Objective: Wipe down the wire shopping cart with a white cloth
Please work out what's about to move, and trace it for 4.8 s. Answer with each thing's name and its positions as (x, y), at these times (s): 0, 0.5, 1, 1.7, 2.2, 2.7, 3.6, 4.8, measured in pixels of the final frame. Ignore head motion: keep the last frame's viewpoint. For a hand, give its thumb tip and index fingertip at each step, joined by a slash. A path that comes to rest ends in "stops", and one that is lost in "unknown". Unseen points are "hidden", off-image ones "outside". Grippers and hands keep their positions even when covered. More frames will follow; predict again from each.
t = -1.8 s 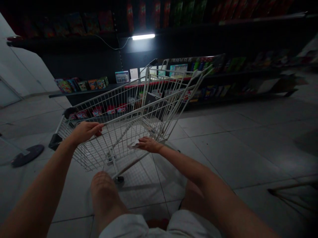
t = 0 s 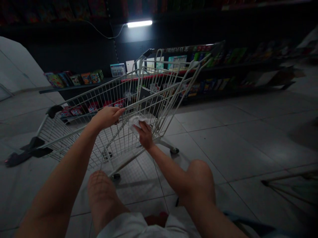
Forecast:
wire shopping cart: (125, 112) (123, 114) (121, 113) (118, 116) (116, 117) (114, 118) hidden (103, 121)
white cloth: (138, 123) (138, 154) (149, 120) (140, 134) (149, 90) (138, 96) (225, 50) (200, 49)
left hand: (125, 109)/(119, 119) (124, 109)/(118, 120) (124, 109)/(119, 119) (122, 106)/(120, 117) (123, 113)/(116, 121) (120, 117)/(115, 120) unknown
right hand: (141, 132)/(133, 126) (133, 156)/(130, 147) (143, 124)/(147, 113) (140, 127)/(140, 121) (154, 99)/(145, 92) (147, 104)/(135, 98) (206, 78)/(210, 51) (188, 75)/(186, 51)

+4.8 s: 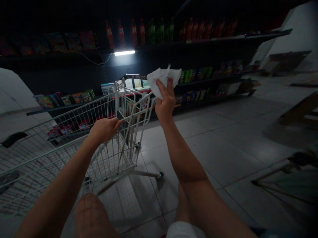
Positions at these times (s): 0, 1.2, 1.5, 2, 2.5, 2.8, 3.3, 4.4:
wire shopping cart: (90, 140) (90, 137) (89, 138) (86, 141) (91, 140) (92, 140) (83, 140) (87, 137)
white cloth: (163, 80) (161, 86) (161, 88) (135, 109) (179, 76) (149, 117) (145, 90) (98, 110)
left hand: (122, 122)/(116, 128) (122, 122)/(117, 128) (122, 122)/(117, 127) (129, 114)/(125, 119) (140, 101)/(137, 112) (138, 104)/(135, 117) (123, 114)/(118, 127) (65, 121)/(81, 132)

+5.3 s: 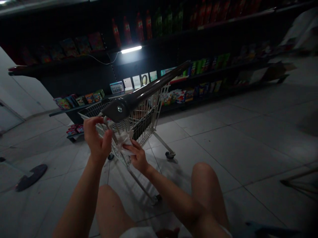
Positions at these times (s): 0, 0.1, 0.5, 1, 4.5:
wire shopping cart: (130, 120) (131, 120) (135, 118) (138, 116) hidden
white cloth: (125, 141) (130, 129) (129, 125) (136, 134) (139, 132)
left hand: (110, 129)/(101, 122) (118, 128)/(103, 121) (122, 121)/(117, 116) (120, 122)/(117, 114) unknown
right hand: (131, 149)/(123, 144) (134, 141)/(128, 133) (125, 138)/(120, 133) (138, 144)/(134, 137) (140, 139)/(133, 134)

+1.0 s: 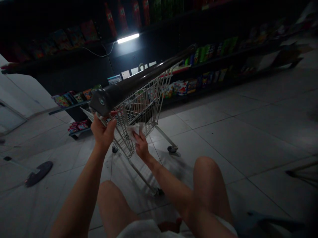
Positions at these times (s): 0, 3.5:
right hand: (137, 142)/(132, 134) (139, 136)/(132, 131)

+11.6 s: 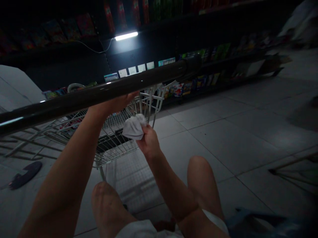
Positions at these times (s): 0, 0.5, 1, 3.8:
wire shopping cart: hidden (105, 124) (103, 126) (130, 119)
white cloth: (135, 127) (147, 122) (150, 133) (143, 137)
right hand: (137, 124)/(136, 117) (143, 131)/(140, 123) (150, 144)/(147, 133) (138, 147)/(136, 134)

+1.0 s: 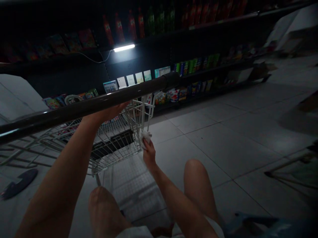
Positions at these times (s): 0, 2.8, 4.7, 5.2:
wire shopping cart: (100, 131) (123, 125) (116, 127) (112, 127)
white cloth: (145, 138) (138, 141) (111, 109) (115, 107)
left hand: (126, 102)/(130, 98) (119, 116)/(112, 117) (101, 135)/(95, 113) (80, 116)/(84, 118)
right hand: (145, 148)/(142, 138) (133, 150)/(131, 138) (112, 125)/(98, 111) (120, 120)/(109, 113)

